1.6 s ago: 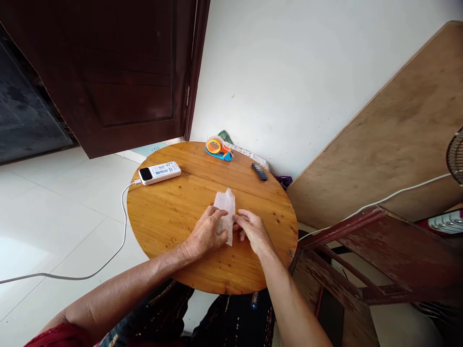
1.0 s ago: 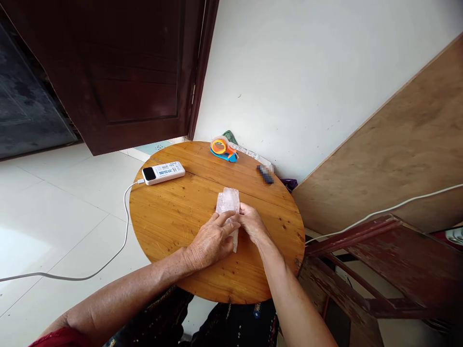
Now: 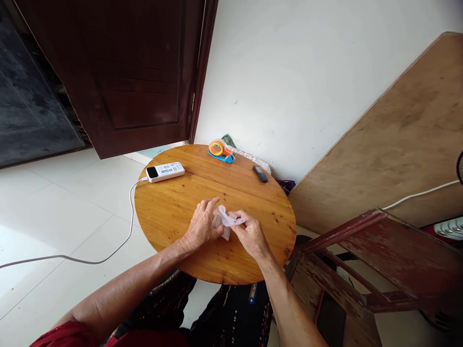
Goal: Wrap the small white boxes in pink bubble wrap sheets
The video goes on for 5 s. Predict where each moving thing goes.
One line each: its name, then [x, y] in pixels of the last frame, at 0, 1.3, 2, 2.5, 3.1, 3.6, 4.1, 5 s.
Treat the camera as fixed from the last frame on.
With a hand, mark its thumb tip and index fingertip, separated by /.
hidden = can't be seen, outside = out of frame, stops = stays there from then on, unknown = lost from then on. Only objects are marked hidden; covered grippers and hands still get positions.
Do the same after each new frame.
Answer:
right hand: [229, 219]/[227, 221] [229, 211]/[226, 211] [230, 211]/[226, 210] [228, 205]/[225, 208] [231, 209]/[225, 207] [229, 221]/[224, 210] [229, 220]/[224, 211] [230, 220]/[226, 216]

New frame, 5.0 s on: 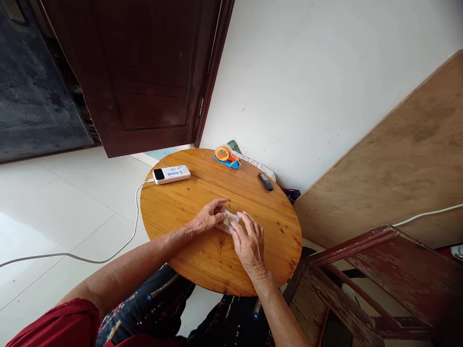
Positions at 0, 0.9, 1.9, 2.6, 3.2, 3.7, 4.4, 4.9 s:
left hand: [227, 216]/[227, 201] [230, 220]/[226, 199] [224, 215]/[227, 206] [223, 215]/[227, 206] [227, 218]/[228, 204] [232, 225]/[235, 210] [226, 220]/[235, 204] [226, 210]/[223, 199]
right hand: [233, 227]/[229, 222] [234, 228]/[232, 215] [235, 226]/[232, 222] [234, 223]/[230, 221] [236, 211]/[235, 199] [251, 200]/[252, 196] [239, 206]/[241, 211] [249, 201]/[247, 205]

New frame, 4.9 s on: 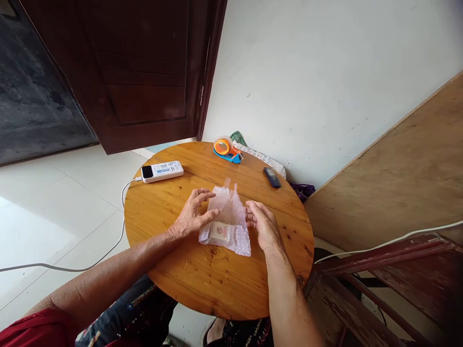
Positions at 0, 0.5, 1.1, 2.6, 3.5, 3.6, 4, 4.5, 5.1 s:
pink bubble wrap sheet: [226, 223] [224, 223] [224, 221] [225, 211] [225, 211] [219, 214] [215, 221] [212, 221] [211, 227]
left hand: [218, 213]/[217, 199] [207, 214]/[213, 201] [200, 209]/[207, 197] [218, 220]/[220, 204] [211, 232]/[213, 227] [209, 247]/[212, 248] [207, 275]/[204, 278] [214, 264]/[216, 265] [215, 287]/[217, 274]
right hand: [248, 202]/[246, 206] [231, 213]/[225, 206] [241, 209]/[237, 208] [247, 213]/[242, 204] [247, 212]/[239, 211] [248, 212]/[239, 211] [248, 214]/[240, 211] [247, 213]/[241, 212] [224, 227]/[219, 208]

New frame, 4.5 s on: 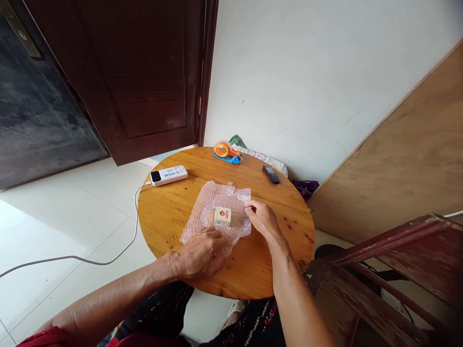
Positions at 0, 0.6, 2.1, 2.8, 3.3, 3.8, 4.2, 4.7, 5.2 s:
pink bubble wrap sheet: [217, 217] [216, 221] [216, 221] [216, 221] [216, 221] [216, 221] [219, 216] [223, 207] [225, 206]
small white box with red logo: [223, 216] [218, 215] [277, 226] [233, 212] [221, 216] stops
left hand: [220, 254]/[222, 255] [223, 274]/[224, 263] [225, 285]/[225, 265] [225, 286]/[230, 262] [226, 287]/[230, 264] [204, 266]/[210, 252] [200, 256]/[208, 238] [213, 223]/[212, 223] [216, 212]/[217, 213]
right hand: [249, 209]/[243, 208] [228, 221]/[223, 205] [239, 225]/[237, 215] [235, 221]/[240, 205] [227, 225]/[225, 208] [234, 235]/[231, 218] [233, 248]/[224, 247] [234, 228]/[233, 232] [231, 215]/[231, 218]

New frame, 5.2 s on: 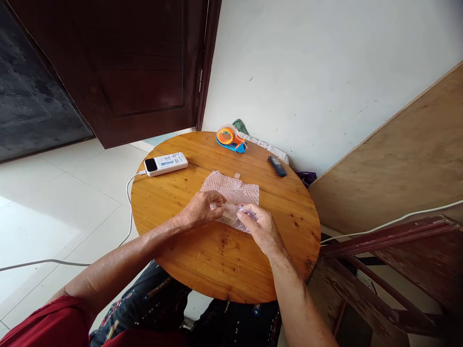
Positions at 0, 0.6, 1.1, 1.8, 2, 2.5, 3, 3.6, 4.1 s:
pink bubble wrap sheet: [231, 201] [232, 206] [233, 206] [230, 201] [228, 198] [220, 197] [228, 198] [234, 202] [239, 207]
left hand: [220, 209]/[222, 210] [220, 212]/[220, 213] [220, 209]/[230, 202] [215, 206]/[221, 195] [205, 203]/[212, 196] [199, 208]/[197, 203] [214, 206]/[210, 205] [220, 215]/[228, 212] [230, 218]/[230, 226]
right hand: [238, 212]/[238, 216] [237, 215]/[239, 218] [244, 213]/[243, 208] [226, 226]/[219, 216] [223, 223]/[219, 216] [221, 221]/[221, 218] [221, 219]/[219, 217] [238, 223]/[233, 219] [249, 223]/[256, 210]

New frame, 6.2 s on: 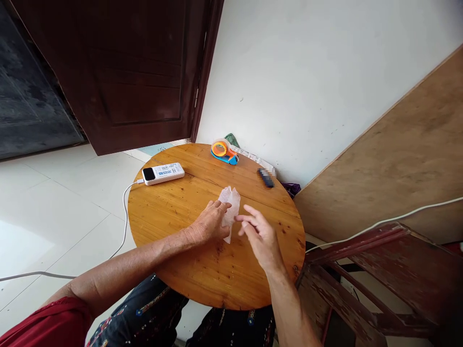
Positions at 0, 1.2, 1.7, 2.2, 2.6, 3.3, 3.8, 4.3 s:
pink bubble wrap sheet: [229, 212] [229, 216] [228, 215] [228, 212] [227, 213] [225, 224] [221, 231] [223, 218]
left hand: [224, 226]/[231, 206] [225, 231]/[235, 203] [226, 231]/[236, 224] [226, 231]/[236, 220] [224, 228]/[230, 222] [223, 225]/[219, 197] [214, 237]/[224, 218] [220, 216]/[216, 217]
right hand: [243, 220]/[241, 205] [233, 194]/[230, 185] [237, 197]/[238, 194] [233, 196]/[233, 198] [233, 192]/[235, 197] [232, 224]/[232, 226] [227, 241]/[222, 239] [230, 211]/[232, 213]

